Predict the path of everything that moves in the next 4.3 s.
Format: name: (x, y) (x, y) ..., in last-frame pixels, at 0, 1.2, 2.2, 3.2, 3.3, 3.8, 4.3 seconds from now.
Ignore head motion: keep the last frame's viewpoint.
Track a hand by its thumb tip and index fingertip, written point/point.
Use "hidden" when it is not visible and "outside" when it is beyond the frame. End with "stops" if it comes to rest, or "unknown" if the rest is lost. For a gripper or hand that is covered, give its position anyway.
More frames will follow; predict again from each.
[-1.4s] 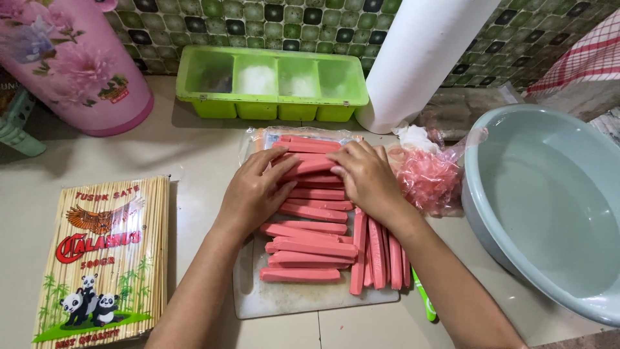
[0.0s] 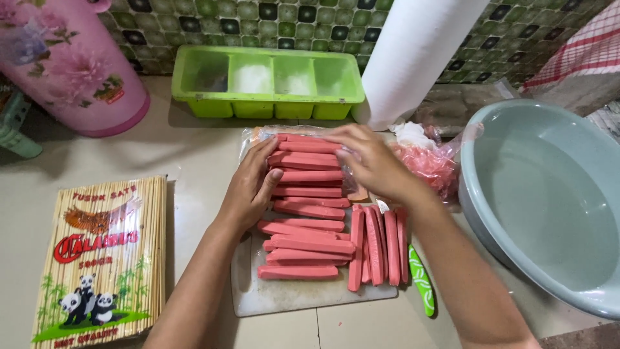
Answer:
pink sausage stick: (356, 248) (355, 258) (293, 161) (307, 176) stops
left hand: (280, 169)/(279, 139) (276, 166)/(281, 143) (275, 169)/(278, 139) (279, 168)/(275, 152) (286, 185)/(280, 159) (151, 239)/(124, 210) (159, 299)/(46, 291)
right hand: (339, 152)/(324, 148) (346, 236)/(354, 216) (299, 159)/(292, 143) (326, 262)/(334, 242) (326, 258)/(333, 241) (340, 242)/(327, 219) (208, 225)/(201, 205)

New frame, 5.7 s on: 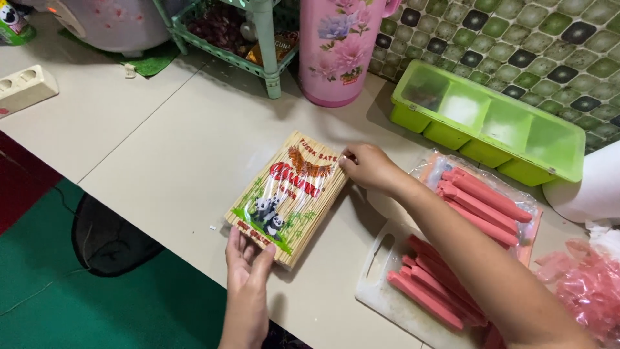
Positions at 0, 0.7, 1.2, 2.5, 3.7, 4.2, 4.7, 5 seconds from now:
pack of bamboo skewers: (289, 197) (322, 199) stops
pink sausage stick: (448, 281) (448, 281) (448, 281) (452, 281) (403, 241) (404, 207) (432, 193) (427, 194)
pink sausage stick: hidden hidden hidden hidden (392, 245) (394, 219) (400, 190) (398, 184)
left hand: (272, 244)/(235, 225) (286, 231)/(254, 198) (286, 248)/(260, 210) (313, 242)/(299, 213) (391, 251)/(390, 228) (380, 216)/(373, 202) (392, 193)/(385, 181) (392, 192)/(387, 177)
right hand: (340, 159)/(345, 171) (385, 185)/(384, 195) (368, 175)/(377, 159) (439, 301)/(452, 273) (409, 255)/(394, 241) (431, 216)/(426, 206) (450, 177)/(440, 172) (453, 179)/(432, 186)

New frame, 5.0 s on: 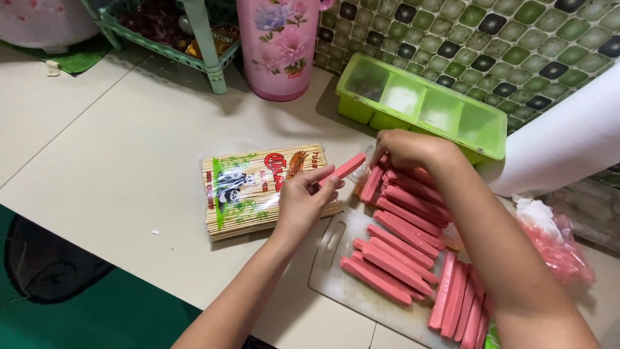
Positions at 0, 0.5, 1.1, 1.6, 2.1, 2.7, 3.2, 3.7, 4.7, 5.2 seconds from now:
pink sausage stick: (341, 172) (370, 165) (368, 163) (362, 168) stops
pink sausage stick: (400, 261) (400, 261) (392, 263) (389, 257) (388, 196) (374, 163) (379, 172) stops
pink sausage stick: (405, 234) (405, 234) (405, 234) (405, 234) (405, 234) (405, 234) (405, 234) (415, 235) (437, 181) (433, 183)
left hand: (337, 180)/(333, 167) (363, 191)/(365, 181) (355, 186)/(357, 171) (398, 204)/(389, 195) (375, 208)/(368, 218) (359, 179)/(362, 177) (390, 211)/(384, 216) (387, 223)/(397, 223) (417, 188)/(423, 175) (414, 181)/(418, 169)
right hand: (398, 166)/(381, 173) (414, 161)/(391, 152) (403, 288)/(425, 281) (410, 271)/(418, 274) (406, 199)/(393, 180) (409, 277)/(420, 272) (412, 276)/(426, 274) (430, 267)/(433, 243) (457, 206)/(461, 196) (464, 206)/(466, 197)

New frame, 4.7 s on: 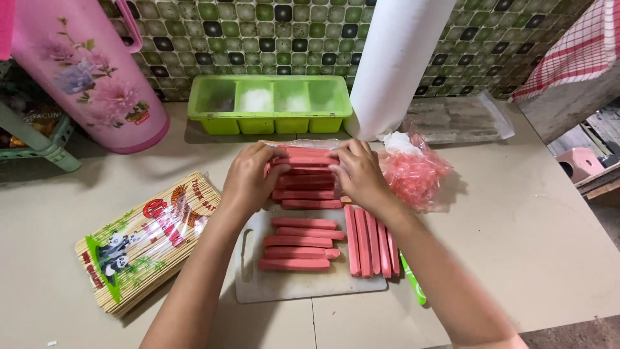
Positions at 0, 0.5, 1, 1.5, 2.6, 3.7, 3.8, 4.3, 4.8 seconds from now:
pink sausage stick: (304, 223) (304, 223) (305, 221) (305, 216) (303, 214) (285, 202) (289, 197) (270, 185) (247, 180)
pink sausage stick: (311, 234) (311, 234) (311, 234) (311, 234) (306, 231) (322, 176) (314, 179) (293, 173) (269, 164)
left hand: (287, 169)/(285, 156) (285, 164)/(284, 152) (292, 228)/(289, 216) (284, 222)/(287, 213) (290, 201)/(285, 202) (273, 194)/(275, 195) (277, 196)/(276, 198) (263, 187)/(258, 185) (230, 167)/(226, 159)
right hand: (329, 168)/(329, 157) (334, 164)/(332, 157) (328, 232)/(326, 224) (325, 223)/(328, 219) (322, 247)/(322, 233) (335, 197)/(337, 190) (328, 201)/(329, 190) (309, 189)/(306, 179) (285, 184)/(282, 169)

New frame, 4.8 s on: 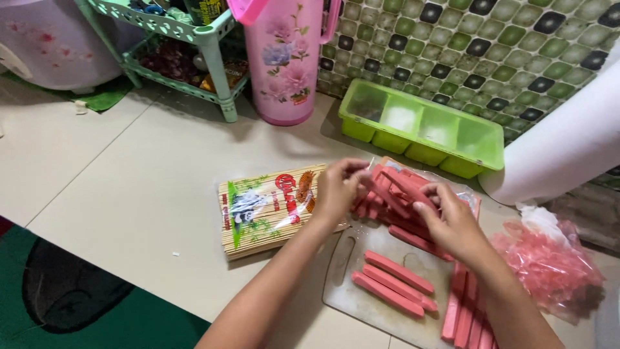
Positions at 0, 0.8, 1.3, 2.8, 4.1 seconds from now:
pink sausage stick: (387, 197) (384, 178) (390, 179) (428, 206) (428, 206)
pink sausage stick: (411, 190) (486, 205) (472, 235) (488, 232) (488, 232)
pink sausage stick: (399, 272) (399, 272) (399, 272) (402, 272) (431, 180)
left hand: (373, 177)/(372, 168) (363, 194)/(370, 196) (384, 188)/(371, 181) (402, 270)/(402, 257) (419, 168)/(419, 170)
right hand: (415, 214)/(417, 199) (487, 217)/(491, 219) (473, 244)/(469, 236) (425, 299)/(424, 285) (455, 191)/(453, 191)

